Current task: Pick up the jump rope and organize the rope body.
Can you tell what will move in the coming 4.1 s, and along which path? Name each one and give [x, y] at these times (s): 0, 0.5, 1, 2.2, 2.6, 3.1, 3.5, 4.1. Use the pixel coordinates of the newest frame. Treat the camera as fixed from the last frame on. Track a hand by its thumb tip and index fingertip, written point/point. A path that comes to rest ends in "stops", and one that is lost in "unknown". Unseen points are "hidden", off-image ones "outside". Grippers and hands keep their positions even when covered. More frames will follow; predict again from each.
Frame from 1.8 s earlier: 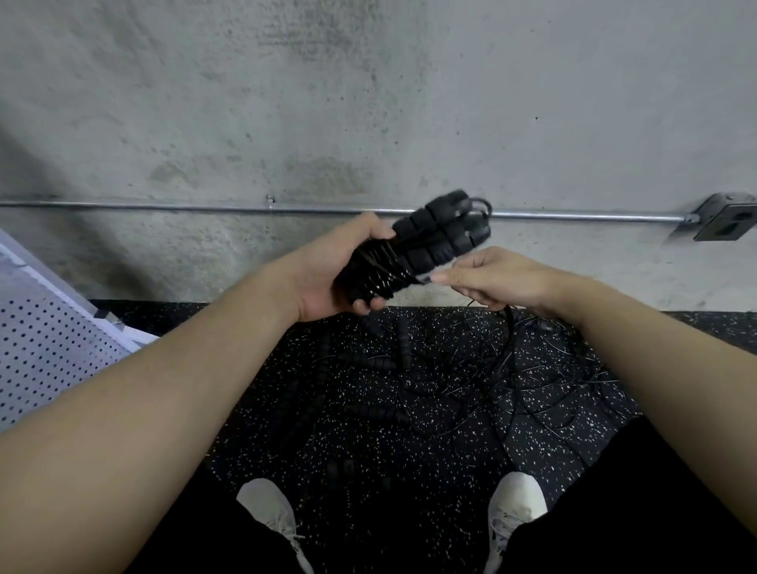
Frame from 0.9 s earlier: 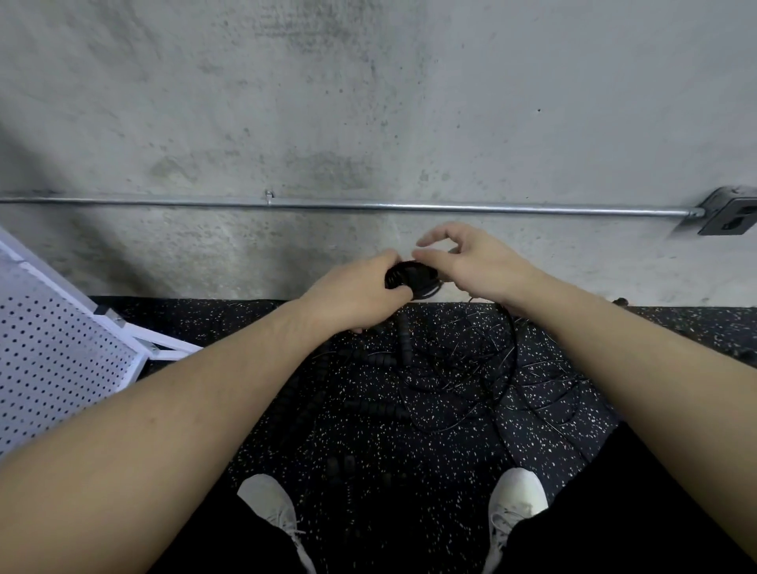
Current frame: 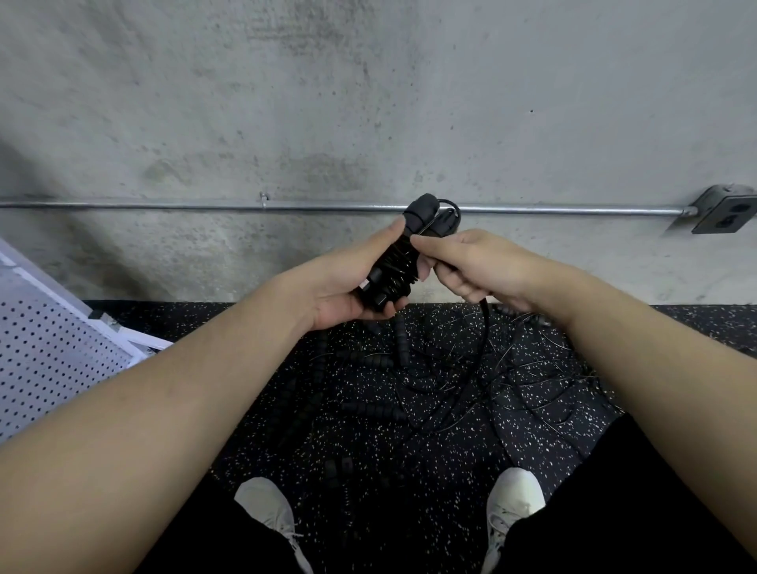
black jump rope with foam handles: [405, 254] [396, 239] [378, 211] [409, 292] [392, 283] [395, 242] [394, 246] [383, 221]
left hand: [411, 222]/[421, 268] [390, 217]/[412, 249] [361, 199]/[399, 219] [413, 284]/[408, 275] [403, 255]/[410, 231] [395, 204]/[411, 241] [388, 220]/[413, 246] [376, 178]/[408, 223]
right hand: [410, 237]/[421, 276] [425, 240]/[428, 271] [435, 240]/[433, 269] [410, 258]/[423, 268] [414, 249]/[418, 280] [416, 235]/[423, 265] [415, 242]/[436, 274] [448, 255]/[455, 283]

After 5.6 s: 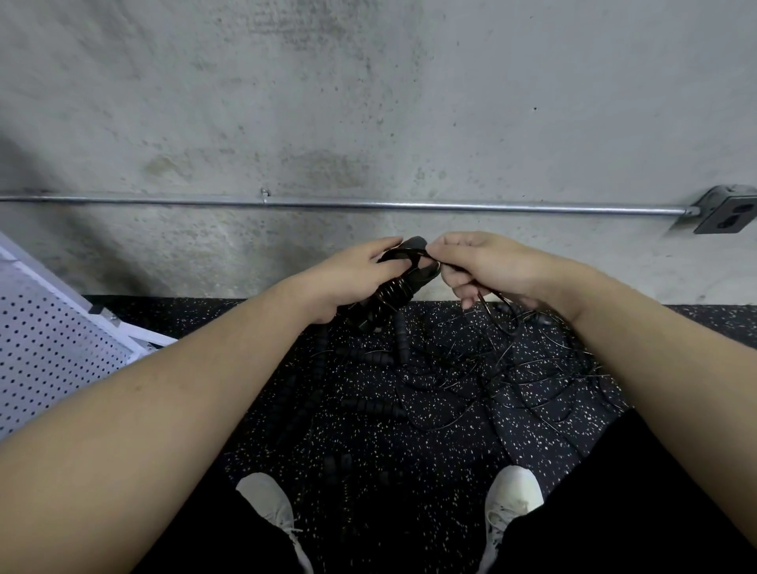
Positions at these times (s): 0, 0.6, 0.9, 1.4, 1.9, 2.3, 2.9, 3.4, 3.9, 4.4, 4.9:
black jump rope with foam handles: [393, 286] [400, 266] [389, 256] [375, 232] [422, 310] [422, 311] [414, 291] [413, 254] [417, 256] [422, 274] [411, 266]
left hand: [411, 258]/[415, 239] [410, 218]/[422, 268] [396, 227]/[412, 257] [372, 201]/[407, 228] [436, 332]/[447, 278] [434, 333]/[436, 298] [436, 291]/[429, 262] [436, 258]/[412, 224] [442, 260]/[419, 228] [443, 238]/[433, 208] [426, 241]/[423, 217]
right hand: [426, 251]/[418, 271] [439, 264]/[442, 289] [443, 260]/[444, 288] [436, 235]/[440, 262] [437, 290]/[449, 289] [415, 280]/[427, 281] [403, 266]/[405, 264] [415, 228]/[447, 223] [426, 238]/[441, 232] [442, 216]/[451, 218] [441, 223]/[437, 216]

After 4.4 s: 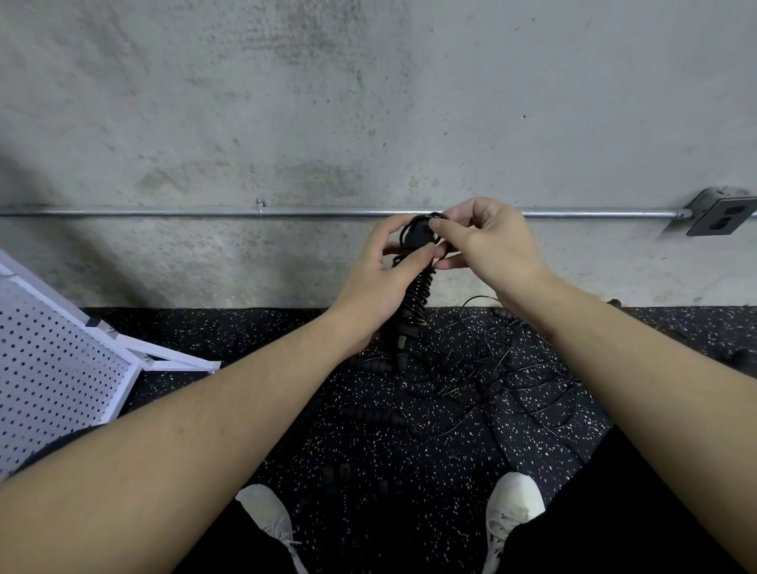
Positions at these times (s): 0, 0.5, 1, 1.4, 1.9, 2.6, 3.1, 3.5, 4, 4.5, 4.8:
black jump rope with foam handles: [414, 282] [403, 274] [410, 279] [412, 298] [408, 267] [417, 300] [400, 307] [359, 381] [369, 482] [373, 489] [373, 489]
left hand: [433, 246]/[423, 217] [418, 249]/[414, 225] [434, 260]/[436, 229] [450, 289]/[424, 226] [414, 299]/[400, 220] [453, 310]/[429, 239] [431, 301]/[410, 249] [385, 358]/[348, 335] [384, 444]/[369, 416] [381, 444]/[372, 434] [362, 421]/[367, 409]
right hand: [433, 224]/[441, 226] [431, 231]/[427, 224] [434, 242]/[443, 246] [430, 228]/[443, 235] [418, 248]/[432, 263] [446, 230]/[472, 250] [432, 224]/[451, 245] [406, 311]/[402, 328] [386, 396]/[388, 404] [401, 417]/[400, 421] [399, 414]/[390, 411]

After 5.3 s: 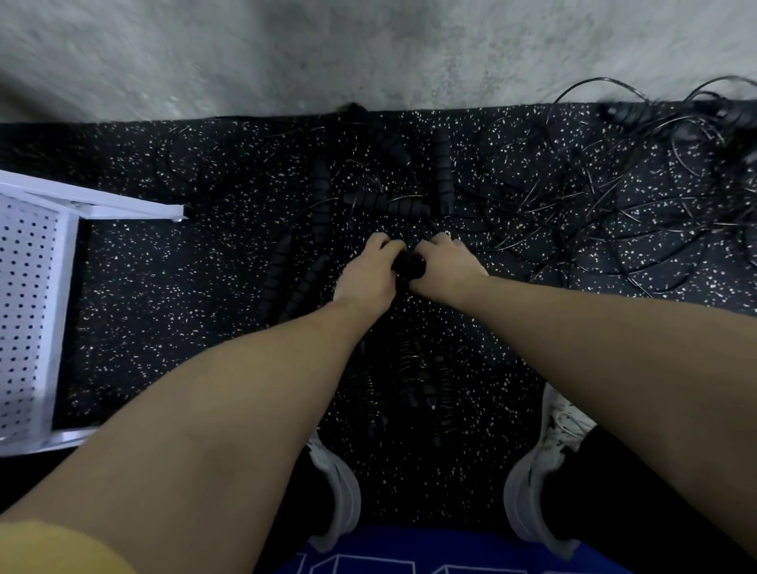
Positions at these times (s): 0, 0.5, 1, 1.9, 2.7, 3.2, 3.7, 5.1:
black jump rope with foam handles: [408, 265] [395, 137] hidden outside outside hidden outside hidden
left hand: [386, 271]/[403, 249] [413, 54]/[375, 86] unknown
right hand: [414, 280]/[417, 255] [394, 177]/[410, 137] unknown

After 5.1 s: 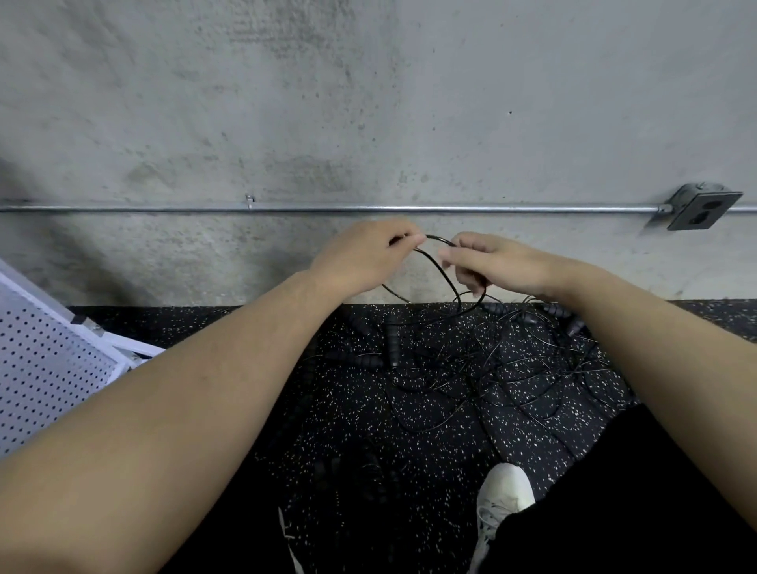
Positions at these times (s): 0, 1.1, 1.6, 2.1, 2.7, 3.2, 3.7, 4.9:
black jump rope with foam handles: [408, 254] [440, 256] [378, 278] [441, 284] [398, 267] [469, 289] [414, 276] [414, 296]
left hand: [420, 234]/[413, 256] [430, 229]/[421, 258] [401, 254]/[381, 243] [456, 245]/[455, 267] [405, 227]/[405, 245] [481, 246]/[480, 269] [421, 241]/[421, 250] [422, 275]/[421, 292]
right hand: [437, 247]/[448, 274] [442, 228]/[457, 258] [489, 243]/[520, 265] [467, 241]/[500, 263] [549, 206]/[559, 247] [498, 241]/[524, 269] [543, 255]/[563, 290] [561, 269]/[589, 303]

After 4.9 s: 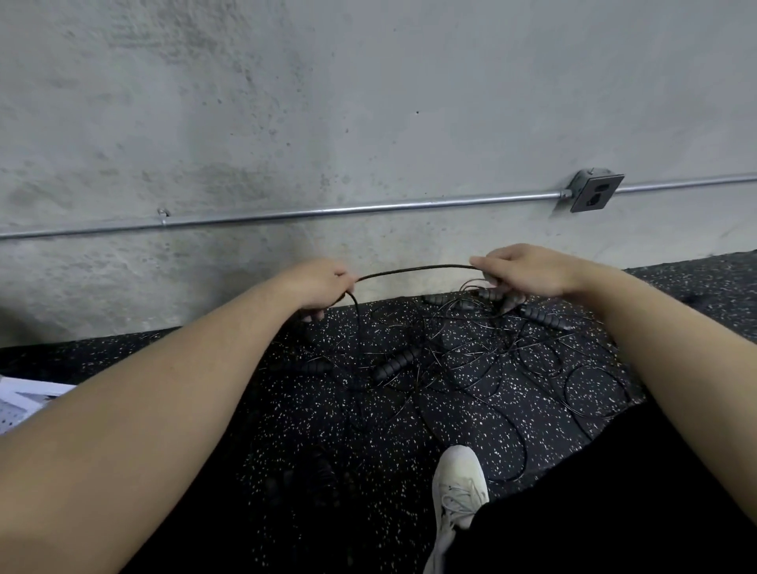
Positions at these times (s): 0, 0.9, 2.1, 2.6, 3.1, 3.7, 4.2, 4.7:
black jump rope with foam handles: [338, 297] [349, 284] [395, 281] [458, 305] [400, 299] [462, 310] [408, 279] [470, 297]
left hand: [346, 275]/[348, 292] [377, 236]/[382, 253] [397, 242]/[404, 261] [469, 272]/[482, 281] [416, 243]/[422, 258] [481, 275]/[482, 292] [396, 251]/[395, 231] [471, 274]/[462, 292]
right hand: [468, 256]/[496, 286] [455, 269]/[472, 299] [478, 298]/[488, 328] [488, 259]/[525, 286] [523, 271]/[523, 326] [515, 241]/[519, 295] [519, 296]/[521, 320] [497, 288]/[496, 309]

